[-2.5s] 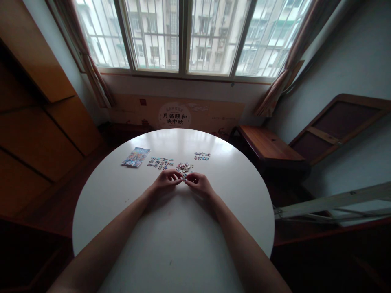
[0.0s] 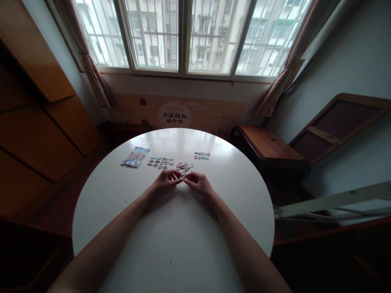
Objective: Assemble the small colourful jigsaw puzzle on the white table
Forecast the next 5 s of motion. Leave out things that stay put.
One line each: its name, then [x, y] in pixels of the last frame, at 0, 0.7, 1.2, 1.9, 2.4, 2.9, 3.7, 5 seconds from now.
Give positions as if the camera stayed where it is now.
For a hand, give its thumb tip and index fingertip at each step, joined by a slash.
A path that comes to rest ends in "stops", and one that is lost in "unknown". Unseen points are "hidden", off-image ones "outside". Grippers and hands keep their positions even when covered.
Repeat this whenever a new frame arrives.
right hand: [185, 181]/[185, 180] [184, 182]/[185, 180] [185, 182]/[185, 180] [185, 182]/[185, 180] [185, 182]/[185, 180] [185, 182]/[186, 180] [188, 177]/[188, 175] [206, 173]/[207, 168]

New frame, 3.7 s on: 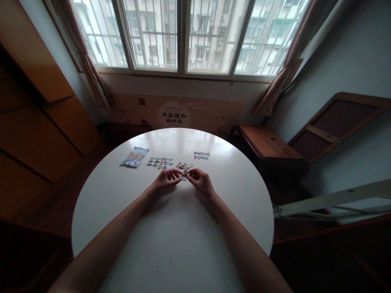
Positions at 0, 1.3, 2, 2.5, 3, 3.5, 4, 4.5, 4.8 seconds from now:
small multicoloured jigsaw piece: [185, 174] hidden hidden hidden [209, 159] stops
right hand: [187, 177]/[188, 175] [205, 172]/[207, 168] [207, 165]/[212, 159] [206, 165]/[211, 159] [206, 166]/[210, 159] [215, 163]/[216, 160] [205, 171]/[203, 170] [201, 175]/[201, 173] [201, 175]/[201, 174]

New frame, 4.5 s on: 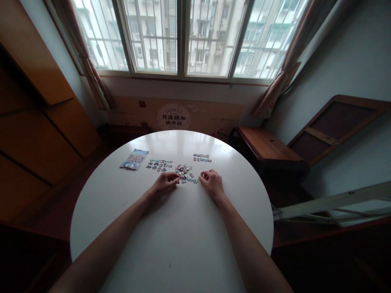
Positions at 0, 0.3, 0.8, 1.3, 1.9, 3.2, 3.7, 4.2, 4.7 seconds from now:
right hand: [201, 177]/[201, 175] [201, 177]/[201, 176] [200, 177]/[200, 176] [201, 176]/[200, 172] [191, 182]/[190, 179] [192, 185]/[191, 184] [192, 185]/[191, 185] [187, 184]/[188, 183] [188, 181]/[188, 178]

